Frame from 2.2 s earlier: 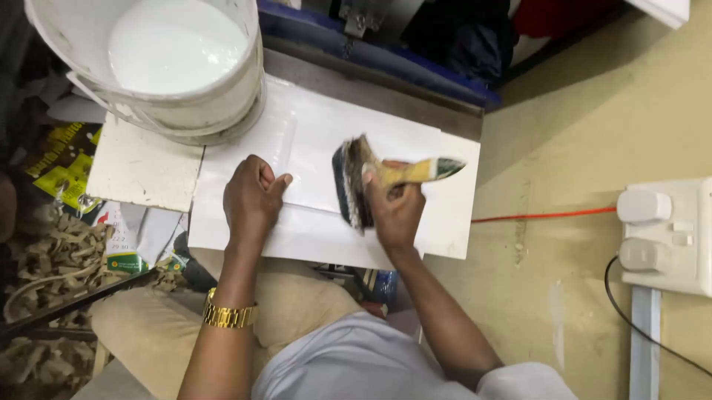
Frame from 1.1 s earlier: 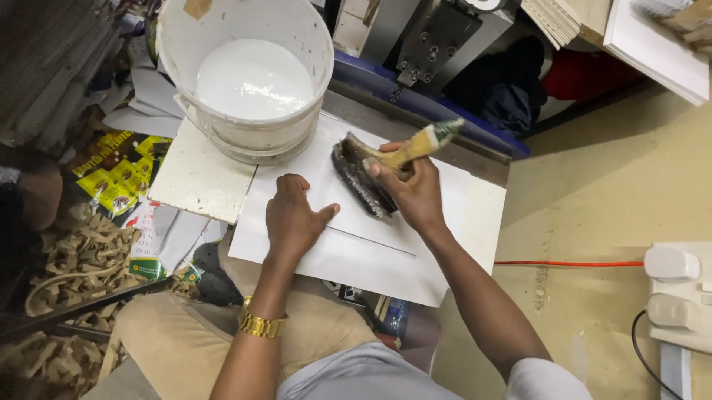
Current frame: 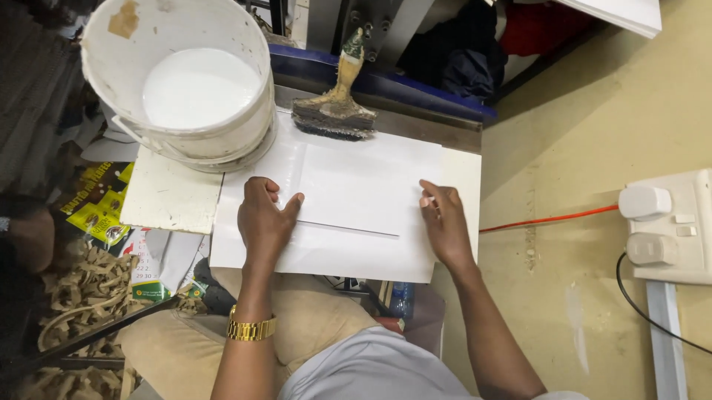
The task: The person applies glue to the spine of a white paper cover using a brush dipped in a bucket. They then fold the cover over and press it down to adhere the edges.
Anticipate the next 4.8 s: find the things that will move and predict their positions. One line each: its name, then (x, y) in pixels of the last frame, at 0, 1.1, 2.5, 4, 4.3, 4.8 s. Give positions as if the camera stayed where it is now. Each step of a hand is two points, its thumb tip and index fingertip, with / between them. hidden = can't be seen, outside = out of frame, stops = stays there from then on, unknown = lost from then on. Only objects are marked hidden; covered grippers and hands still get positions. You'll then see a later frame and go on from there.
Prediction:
small white paper sheet: (350, 187) (350, 187) (312, 187) (267, 232) (99, 224) outside
left hand: (297, 198)/(273, 191) (294, 196)/(274, 189) (259, 184)/(268, 188) (242, 194)/(254, 194) (238, 191)/(247, 192) (225, 186)/(231, 189)
right hand: (425, 199)/(421, 185) (420, 217)/(409, 191) (309, 182)/(316, 151) (281, 206)/(257, 198) (117, 182)/(96, 180) outside

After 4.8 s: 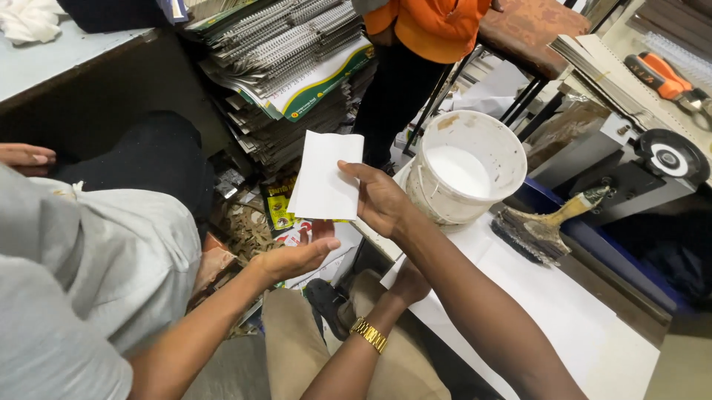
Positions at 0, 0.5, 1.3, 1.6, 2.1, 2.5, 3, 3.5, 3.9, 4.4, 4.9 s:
wide glue brush with wooden handle: (545, 223) (545, 223) (541, 225) (640, 141) (483, 136) (527, 120) (636, 377) (637, 395) outside outside outside
small white paper sheet: (328, 177) (183, 98) hidden hidden hidden hidden hidden hidden hidden hidden hidden
left hand: (437, 239)/(431, 243) (438, 239)/(430, 242) (465, 267)/(456, 261) (466, 267)/(455, 262) (463, 267)/(454, 263) (464, 260)/(458, 266) (464, 253)/(450, 266) (478, 263)/(458, 268) (485, 264)/(463, 272) (474, 259)/(454, 262) (472, 259)/(449, 268)
right hand: (340, 164)/(329, 162) (299, 167)/(284, 160) (529, 234)/(549, 234) (629, 135)/(667, 129) (474, 130)/(484, 125) (531, 123)/(544, 112) outside/(666, 387) outside outside outside outside

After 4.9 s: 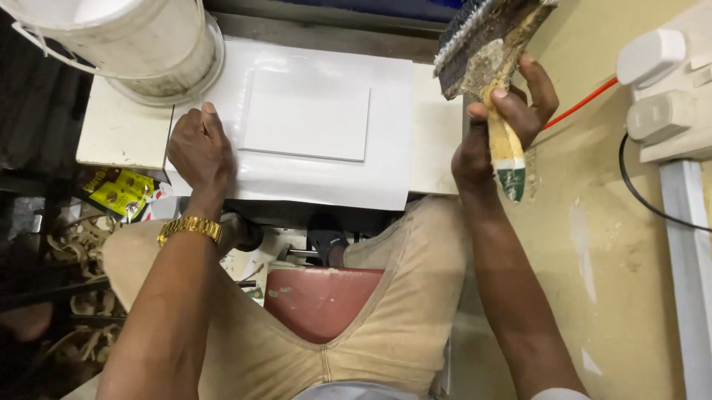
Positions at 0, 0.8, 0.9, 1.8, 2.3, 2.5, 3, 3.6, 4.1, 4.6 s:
wide glue brush with wooden handle: (494, 80) outside outside outside outside outside outside outside outside outside
left hand: (203, 105)/(209, 133) (206, 107)/(214, 130) (203, 109)/(209, 129) (203, 103)/(209, 127) (200, 99)/(210, 128) (203, 100)/(209, 129) (197, 96)/(207, 128) (161, 102)/(200, 129) (158, 102)/(192, 127) (157, 103)/(193, 129)
right hand: (471, 110)/(493, 95) outside outside outside outside outside outside outside outside outside

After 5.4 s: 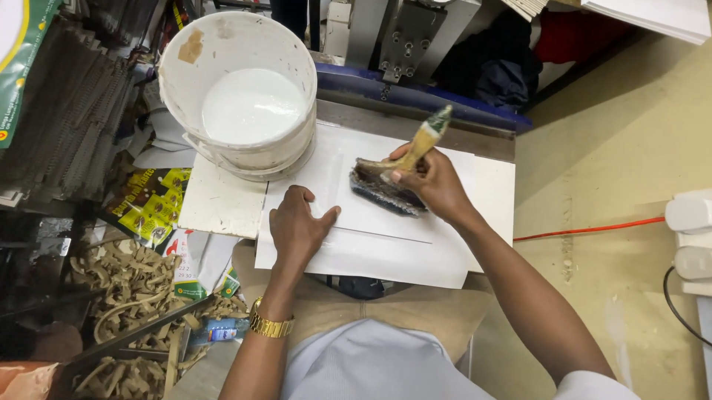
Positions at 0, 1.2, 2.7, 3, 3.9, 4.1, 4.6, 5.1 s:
wide glue brush with wooden handle: (398, 172) (447, 199) (379, 175) (392, 155) (511, 228) (427, 188) (429, 179) (424, 242)
right hand: (390, 178)/(393, 157) (438, 193)/(450, 192) (372, 176)/(376, 156) (387, 148)/(397, 136) (509, 218)/(523, 217) (416, 181)/(432, 185) (423, 173)/(435, 167) (423, 244)/(418, 240)

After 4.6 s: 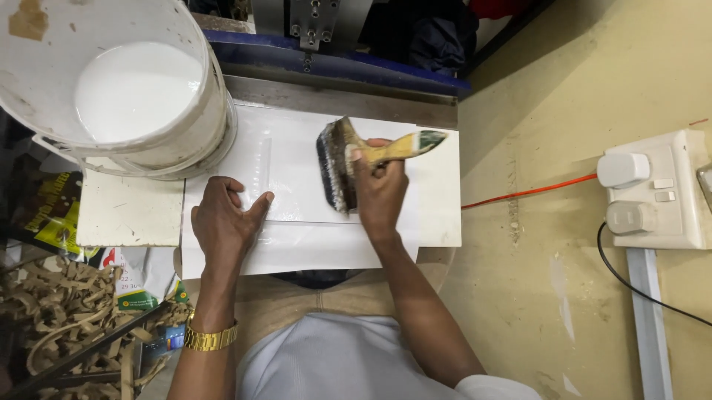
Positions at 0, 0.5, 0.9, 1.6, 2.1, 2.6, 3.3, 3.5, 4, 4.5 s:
wide glue brush with wooden handle: (363, 158) (365, 227) (313, 223) (354, 100) (435, 126) (308, 84) stops
small white paper sheet: (316, 182) (316, 182) (316, 182) (316, 182) (316, 182) (316, 182) (316, 182) (316, 182) (296, 180) (296, 178)
left hand: (269, 199)/(238, 193) (268, 197)/(240, 193) (221, 181)/(216, 186) (271, 203)/(235, 184) (267, 200)/(239, 186) (232, 195)/(230, 193) (233, 193)/(234, 193) (234, 192)/(236, 194) (227, 189)/(234, 191) (219, 194)/(233, 192)
right hand: (356, 152)/(369, 144) (365, 229)/(358, 225) (302, 230)/(294, 229) (341, 99)/(350, 85) (427, 122)/(441, 112) (302, 96)/(308, 65) (394, 198)/(385, 182) (394, 202)/(387, 181) (304, 231)/(285, 195) (307, 179)/(337, 151)

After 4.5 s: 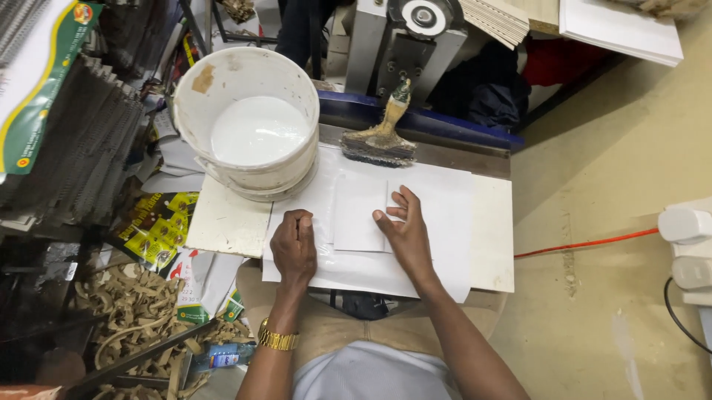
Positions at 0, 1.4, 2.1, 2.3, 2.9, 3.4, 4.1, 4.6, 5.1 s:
wide glue brush with wooden handle: (384, 131) (384, 131) (384, 131) (380, 133) (380, 193) (386, 175) (471, 213) (401, 277) (373, 281)
left hand: (302, 216)/(310, 217) (265, 228)/(278, 224) (288, 223)/(301, 225) (314, 218)/(309, 218) (339, 229)/(316, 222) (339, 230)/(318, 221) (341, 230)/(322, 227) (341, 228)/(321, 226) (313, 209)/(312, 215)
right hand: (374, 211)/(400, 190) outside (375, 180)/(390, 163) (376, 157)/(392, 129) (375, 199)/(378, 171) (373, 181)/(384, 163) (454, 202)/(476, 203) (389, 282)/(388, 274) (361, 293)/(359, 278)

